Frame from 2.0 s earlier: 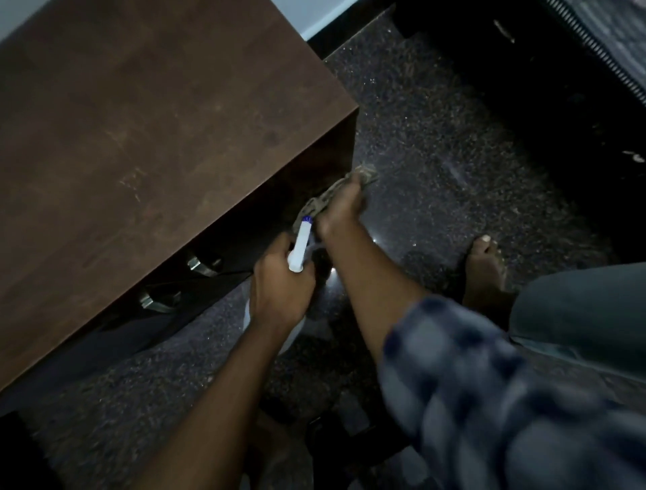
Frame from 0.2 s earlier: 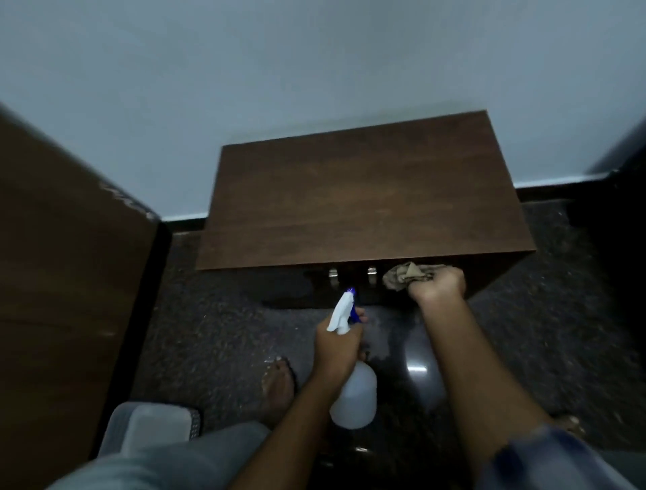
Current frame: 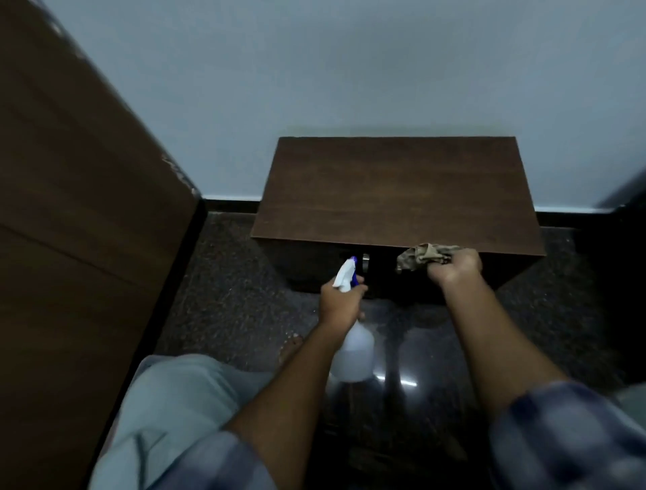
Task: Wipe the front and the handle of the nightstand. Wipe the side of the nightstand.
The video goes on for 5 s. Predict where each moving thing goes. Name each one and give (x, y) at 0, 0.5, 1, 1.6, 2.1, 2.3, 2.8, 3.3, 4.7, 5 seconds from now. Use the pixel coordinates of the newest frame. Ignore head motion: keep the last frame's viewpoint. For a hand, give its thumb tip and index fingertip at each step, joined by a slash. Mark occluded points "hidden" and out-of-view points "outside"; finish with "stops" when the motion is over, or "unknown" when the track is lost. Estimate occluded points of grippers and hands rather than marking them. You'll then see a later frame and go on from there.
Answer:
white spray bottle with blue nozzle: (352, 333) (350, 352) (316, 342) (296, 333) (291, 325) (296, 322) (286, 318) (292, 337) (298, 340) (305, 334)
green and beige checked cloth: (424, 257) (404, 275) (378, 229) (300, 252) (304, 252) (277, 257) (309, 258) (310, 273) (302, 286) (363, 282)
left hand: (362, 292)/(364, 282) (350, 306)/(351, 300) (304, 312)/(306, 297) (288, 307)/(283, 288) (281, 302)/(283, 283) (283, 298)/(281, 279) (276, 295)/(273, 277) (281, 312)/(277, 298) (290, 316)/(286, 299) (295, 312)/(295, 300)
right hand: (453, 251)/(436, 237) (441, 251)/(403, 254) (381, 225)/(378, 220) (315, 264)/(299, 251) (325, 259)/(313, 251) (295, 272)/(279, 259) (325, 267)/(317, 255) (330, 282)/(301, 287) (316, 301)/(310, 295) (362, 294)/(353, 286)

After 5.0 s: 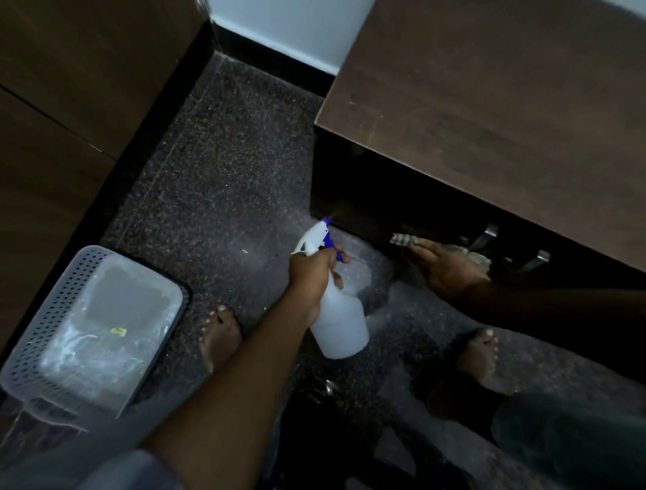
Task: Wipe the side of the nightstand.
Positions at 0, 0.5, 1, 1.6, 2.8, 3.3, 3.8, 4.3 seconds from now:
white spray bottle with blue nozzle: (334, 302) (365, 348) (378, 365) (377, 358) (348, 341) (340, 338) (357, 335) (427, 358)
green and beige checked cloth: (429, 249) (448, 230) (525, 262) (464, 200) (335, 204) (314, 207) (391, 260) (505, 336)
left hand: (330, 268)/(331, 246) (363, 300)/(359, 257) (378, 317)/(376, 274) (381, 304)/(389, 271) (346, 300)/(343, 266) (341, 296)/(339, 270) (361, 293)/(367, 269) (451, 308)/(463, 261)
right hand: (424, 266)/(410, 247) (465, 256)/(454, 239) (536, 282)/(494, 254) (478, 246)/(451, 209) (356, 229)/(331, 204) (331, 239)/(318, 213) unknown

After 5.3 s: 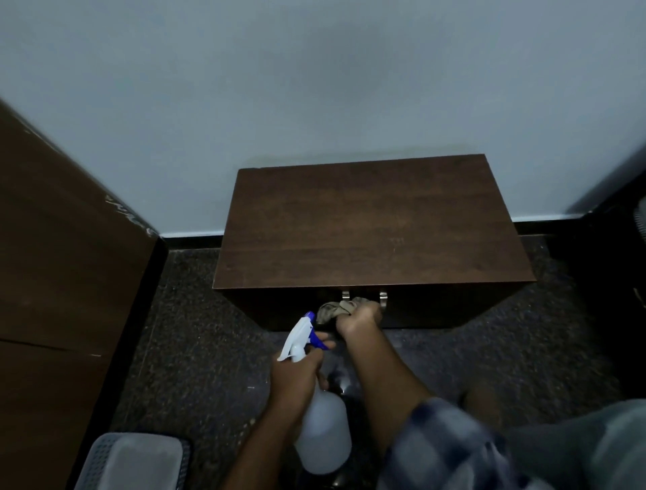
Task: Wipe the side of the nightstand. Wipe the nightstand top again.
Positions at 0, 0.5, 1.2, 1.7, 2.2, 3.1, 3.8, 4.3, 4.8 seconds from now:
white spray bottle with blue nozzle: (318, 406) (349, 397) (349, 381) (358, 385) (288, 345) (209, 288) (231, 284) (374, 249) (289, 317)
green and beige checked cloth: (338, 310) (392, 328) (379, 315) (512, 262) (485, 249) (335, 223) (285, 186) (477, 196) (483, 231)
left hand: (315, 361)/(322, 344) (359, 351)/(361, 336) (354, 333)/(358, 322) (372, 323)/(381, 309) (308, 286)/(316, 283) (227, 244)/(237, 236) (251, 238)/(261, 232) (398, 207)/(407, 209) (310, 268)/(321, 265)
right hand: (359, 304)/(351, 296) (413, 320)/(389, 312) (392, 313)/(379, 304) (601, 257)/(525, 226) (537, 234)/(503, 210) (326, 242)/(325, 217) (277, 201)/(273, 189) (464, 206)/(469, 190) (460, 235)/(466, 227)

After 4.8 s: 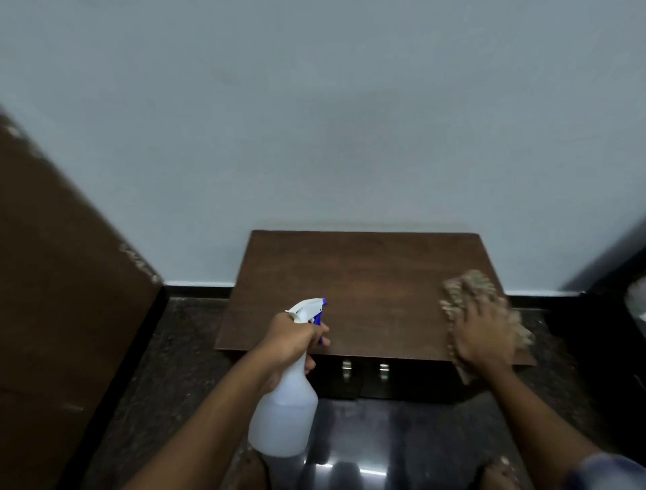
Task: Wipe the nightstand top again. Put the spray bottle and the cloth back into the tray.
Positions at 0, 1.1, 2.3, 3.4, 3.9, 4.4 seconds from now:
white spray bottle with blue nozzle: (290, 389) (161, 384) outside hidden hidden outside
green and beige checked cloth: (479, 308) (260, 317) (230, 321) hidden hidden outside
left hand: (314, 338)/(324, 335) (173, 354)/(185, 304) outside unknown
right hand: (458, 311)/(464, 302) (267, 310)/(256, 307) (293, 287)/(226, 261) unknown

